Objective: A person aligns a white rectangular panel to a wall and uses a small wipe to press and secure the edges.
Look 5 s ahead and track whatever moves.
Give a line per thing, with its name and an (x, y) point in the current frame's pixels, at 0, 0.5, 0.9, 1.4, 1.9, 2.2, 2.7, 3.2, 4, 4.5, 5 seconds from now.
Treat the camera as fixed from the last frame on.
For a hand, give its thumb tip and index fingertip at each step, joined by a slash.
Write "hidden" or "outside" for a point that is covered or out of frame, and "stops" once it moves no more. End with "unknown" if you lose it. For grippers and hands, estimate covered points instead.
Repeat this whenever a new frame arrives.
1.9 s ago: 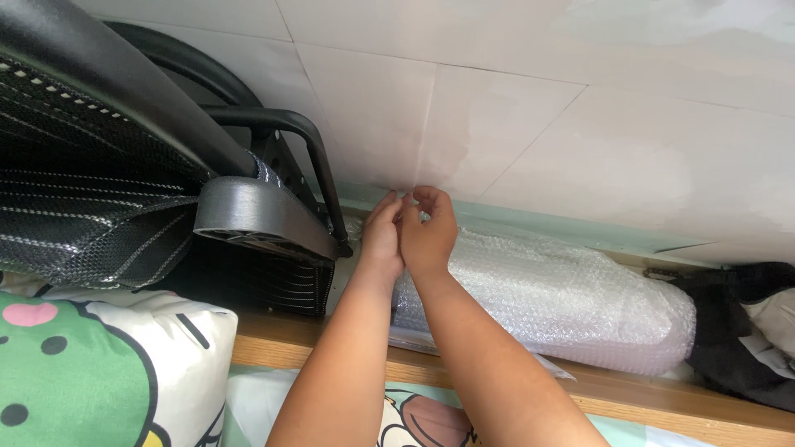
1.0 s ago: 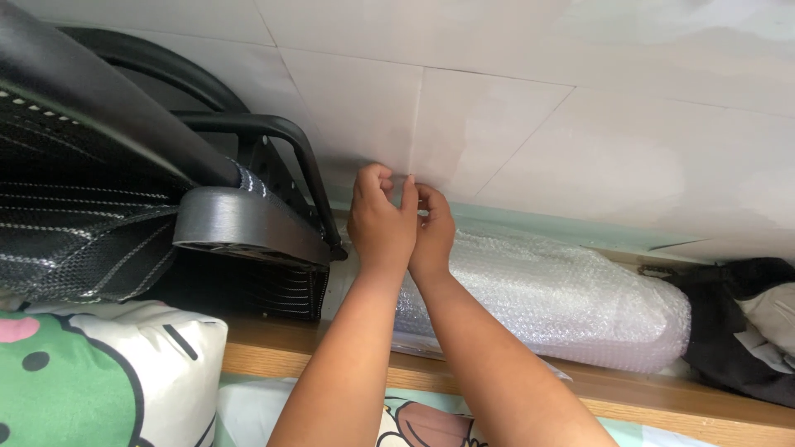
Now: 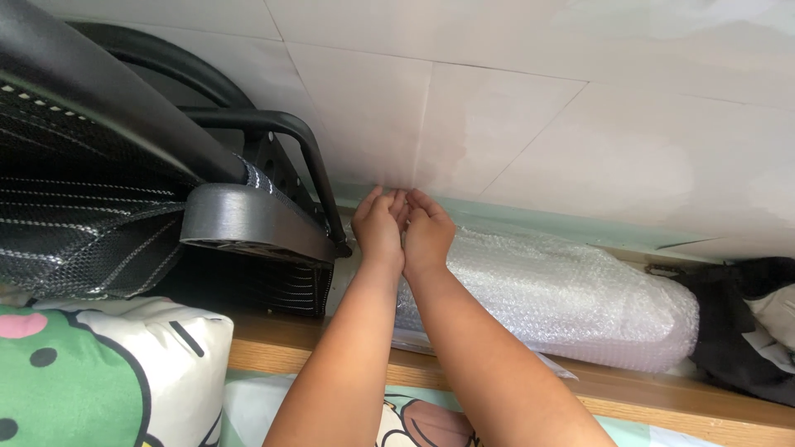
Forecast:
left hand: (394, 193)/(382, 187) (413, 193)/(392, 185) (410, 175)/(384, 169) (400, 197)/(385, 198) (399, 206)/(384, 200) (403, 207)/(388, 196) (403, 192)/(391, 190) (400, 200)/(388, 199) (392, 183)/(363, 187) (420, 172)/(360, 156) (426, 145)/(383, 110)
right hand: (416, 216)/(416, 193) (417, 197)/(408, 190) (441, 193)/(437, 198) (434, 202)/(441, 206) (415, 201)/(427, 200) (418, 215)/(420, 196) (405, 191)/(419, 196) (404, 190)/(420, 195) (405, 201)/(410, 195) (407, 203)/(409, 206) (397, 194)/(401, 194)

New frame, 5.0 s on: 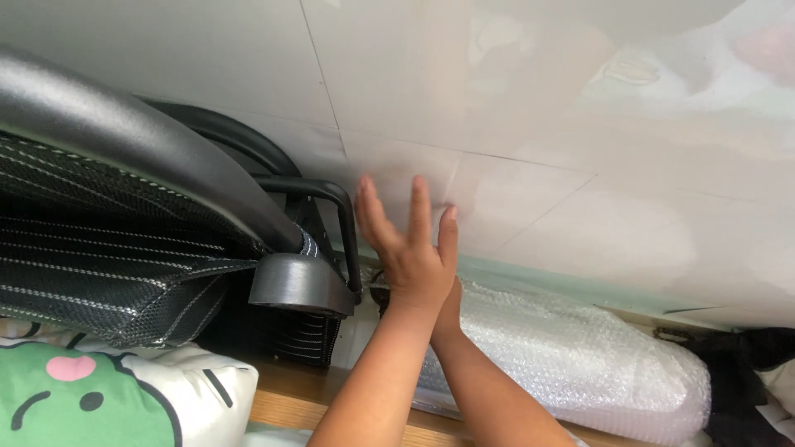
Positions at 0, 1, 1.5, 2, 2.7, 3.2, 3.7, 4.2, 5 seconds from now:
left hand: (451, 208)/(415, 177) (447, 201)/(426, 166) (446, 203)/(413, 164) (442, 204)/(413, 165) (441, 217)/(402, 179) (440, 217)/(402, 177) (437, 232)/(402, 178) (434, 239)/(371, 206) (449, 240)/(376, 208)
right hand: (414, 247)/(418, 247) (430, 266)/(434, 262) (420, 279)/(423, 272) (420, 268)/(422, 274) (419, 254)/(420, 258) (422, 243)/(419, 249) (421, 239)/(419, 245) (424, 238)/(419, 247) (420, 244)/(424, 249)

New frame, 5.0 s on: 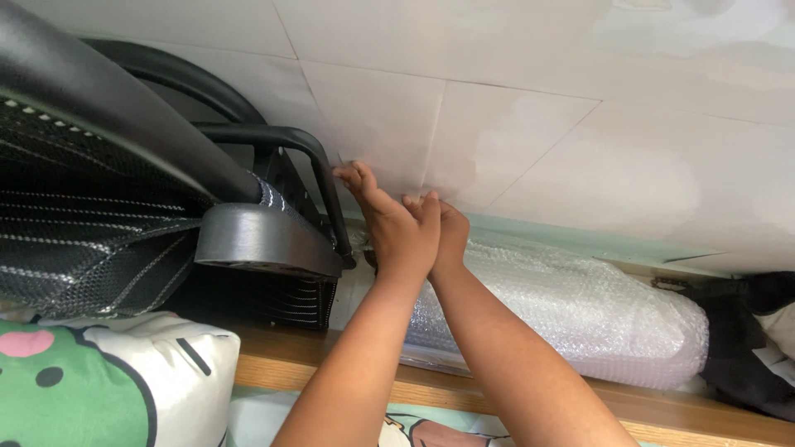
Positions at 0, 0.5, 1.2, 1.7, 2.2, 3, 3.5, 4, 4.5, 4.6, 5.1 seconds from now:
left hand: (434, 195)/(355, 164) (456, 189)/(356, 149) (427, 195)/(335, 149) (410, 202)/(352, 170) (425, 183)/(344, 162) (414, 188)/(345, 164) (419, 195)/(353, 168) (414, 187)/(351, 167) (416, 191)/(354, 167) (417, 191)/(356, 168) (424, 191)/(351, 166)

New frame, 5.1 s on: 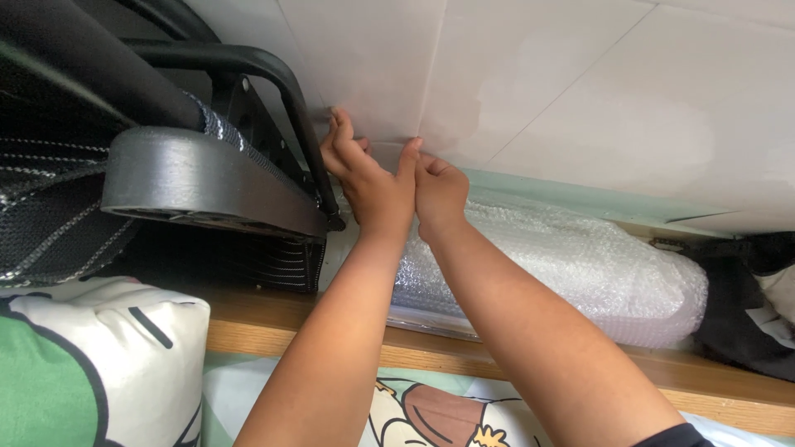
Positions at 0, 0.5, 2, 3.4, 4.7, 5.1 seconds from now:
left hand: (417, 142)/(334, 110) (407, 131)/(323, 111) (412, 138)/(389, 147) (408, 148)/(383, 156) (408, 183)/(338, 143) (411, 172)/(343, 142)
right hand: (408, 143)/(402, 161) (412, 147)/(405, 157) (407, 159)/(434, 165) (461, 177)/(467, 184) (451, 182)/(449, 185) (449, 183)/(447, 188)

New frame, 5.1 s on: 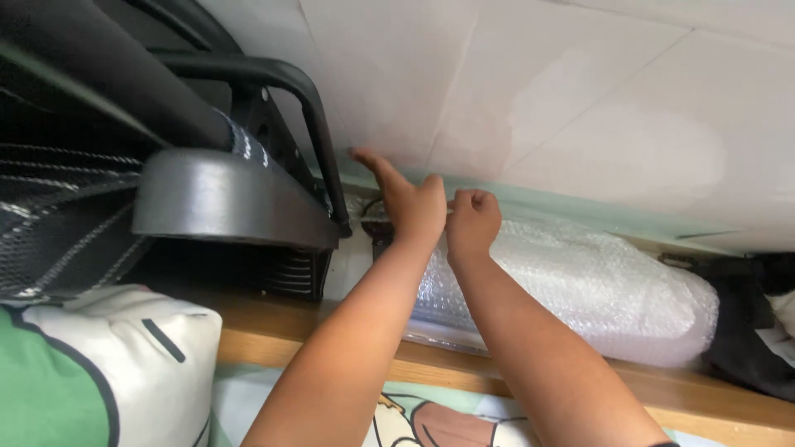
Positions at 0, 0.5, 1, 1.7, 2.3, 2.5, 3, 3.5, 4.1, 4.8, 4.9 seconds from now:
left hand: (426, 184)/(358, 152) (496, 144)/(369, 107) (475, 167)/(448, 119) (494, 182)/(444, 115) (499, 175)/(433, 73) (479, 165)/(438, 63) (481, 163)/(416, 27) (521, 154)/(447, 43) (517, 153)/(400, 27) (482, 162)/(385, 31) (503, 152)/(408, 16)
right hand: (462, 195)/(460, 199) (450, 199)/(451, 208) (444, 187)/(448, 189) (462, 150)/(458, 177) (453, 107)/(443, 152) (446, 99)/(435, 149) (457, 60)/(437, 129) (457, 37)/(462, 132) (458, 32)/(479, 128) (479, 5)/(426, 107) (474, 10)/(468, 114)

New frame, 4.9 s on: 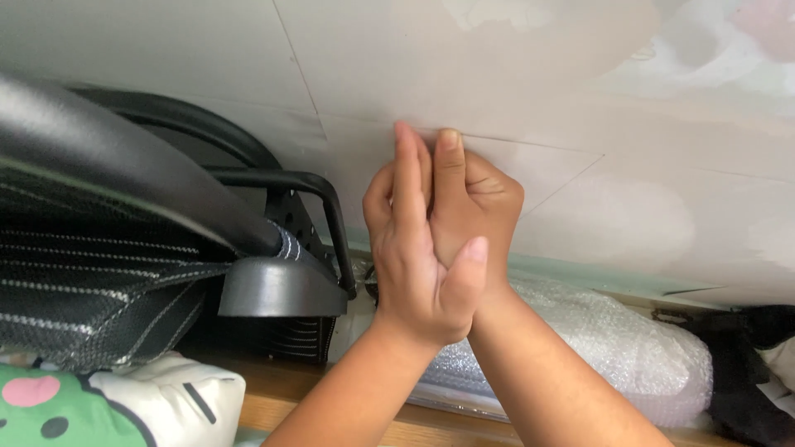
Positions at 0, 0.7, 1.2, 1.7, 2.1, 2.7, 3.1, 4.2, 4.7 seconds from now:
left hand: (471, 245)/(398, 146) (462, 248)/(417, 165) (468, 257)/(431, 174) (447, 285)/(416, 212) (465, 281)/(434, 222) (405, 374)/(405, 337) outside/(466, 402) outside/(479, 413) outside
right hand: (446, 137)/(446, 211) (436, 157)/(447, 212) (437, 170)/(425, 227) (436, 205)/(429, 250) (439, 275)/(446, 277) (578, 389)/(574, 358) outside outside outside

